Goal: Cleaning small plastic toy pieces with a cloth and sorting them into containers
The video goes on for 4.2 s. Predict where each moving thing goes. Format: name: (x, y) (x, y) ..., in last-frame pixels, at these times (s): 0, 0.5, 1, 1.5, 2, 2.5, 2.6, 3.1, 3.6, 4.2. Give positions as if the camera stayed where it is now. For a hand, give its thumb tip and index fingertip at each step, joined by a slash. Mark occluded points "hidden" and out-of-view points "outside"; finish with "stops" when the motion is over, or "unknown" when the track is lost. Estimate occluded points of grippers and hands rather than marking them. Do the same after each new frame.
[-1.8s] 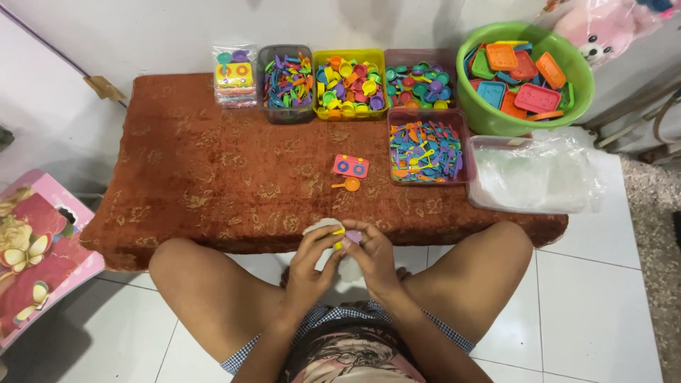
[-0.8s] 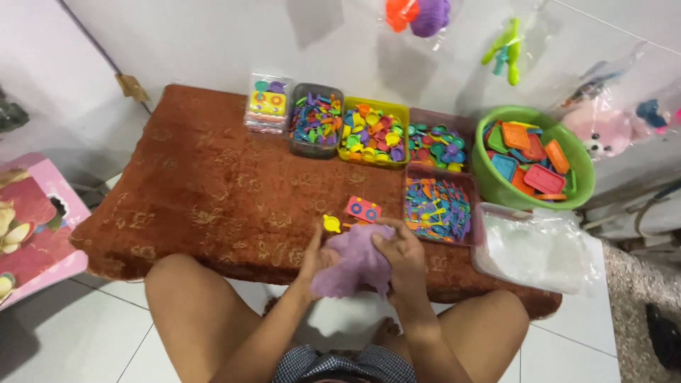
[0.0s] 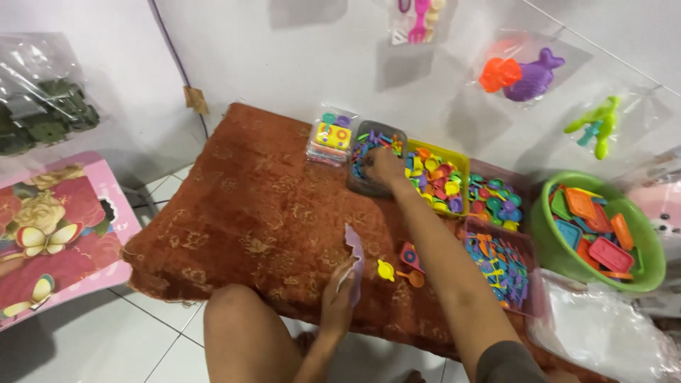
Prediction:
purple cleaning cloth: (354, 261) (359, 273) (395, 326) (413, 354) (417, 346) (415, 351) (415, 348) (417, 360) (412, 360) (419, 374)
small blue toy utensil: hidden (386, 151) (392, 301) (415, 335) (420, 345) (419, 344) (418, 347) (419, 348) (417, 349) (424, 355)
left hand: (352, 276)/(359, 262) (346, 279)/(354, 264) (389, 303)/(390, 307) (416, 341)/(415, 327) (415, 350)/(417, 334) (410, 348)/(416, 334) (412, 348)/(416, 335) (420, 351)/(420, 337) (410, 352)/(413, 336) (420, 357)/(424, 344)
right hand: (367, 170)/(366, 165) (386, 157)/(387, 151) (397, 304)/(395, 294) (420, 340)/(422, 336) (427, 356)/(428, 351) (424, 358)/(423, 351) (422, 363)/(420, 355) (418, 371)/(416, 369) (421, 370)/(419, 365) (429, 372)/(424, 369)

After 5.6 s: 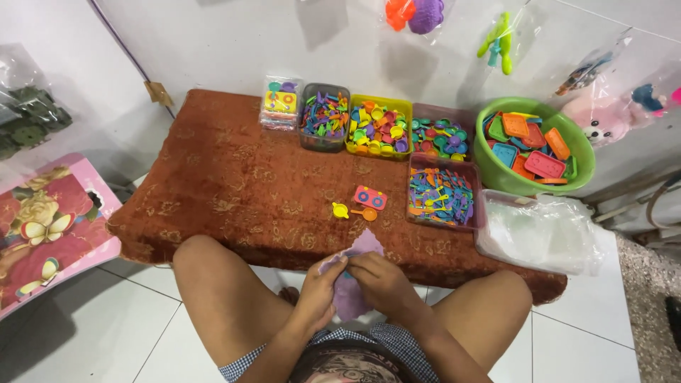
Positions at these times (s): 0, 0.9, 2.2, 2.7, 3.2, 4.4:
small blue toy utensil: (349, 266) (355, 268) (350, 270) (354, 265) (349, 284) (349, 281)

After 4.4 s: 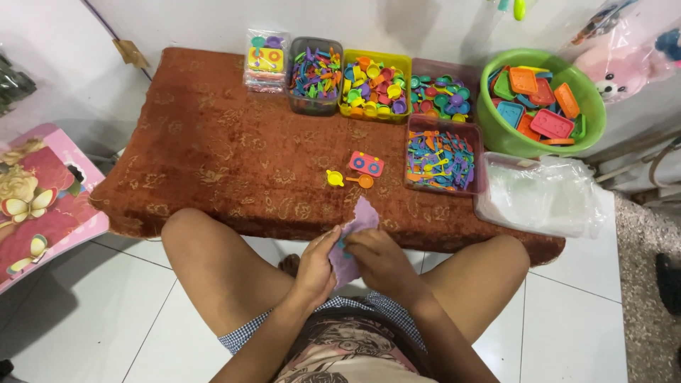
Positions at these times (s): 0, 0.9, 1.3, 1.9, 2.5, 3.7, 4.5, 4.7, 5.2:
small blue toy utensil: (345, 248) (349, 239) (354, 228) hidden hidden (349, 236) (349, 233) (344, 240) (346, 238)

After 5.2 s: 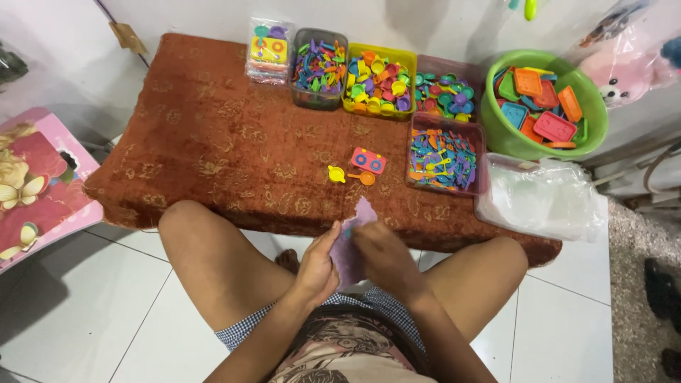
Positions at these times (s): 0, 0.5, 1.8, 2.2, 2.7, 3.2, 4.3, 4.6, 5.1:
purple cleaning cloth: (349, 243) (350, 241) (347, 253) (354, 251) (359, 248) (363, 239) (350, 253) (352, 255) (348, 251)
small blue toy utensil: (348, 232) (349, 228) hidden (360, 241) (361, 238) (360, 235) (357, 241) (357, 242) (352, 226)
left hand: (338, 222)/(354, 225) (335, 224)/(352, 225) (347, 243)/(353, 223) (356, 240)/(360, 222) (358, 244)/(361, 227) (352, 240)/(356, 224) (352, 237)/(353, 229) (353, 237)/(355, 226) (348, 225)/(350, 214)
right hand: (359, 244)/(349, 234) (360, 241)/(347, 233) (355, 242)/(350, 236) (366, 234)/(363, 235) (368, 234)/(362, 232) (380, 226)/(375, 231) (372, 236)/(362, 234) (378, 241)/(360, 234) (355, 250)/(358, 239)

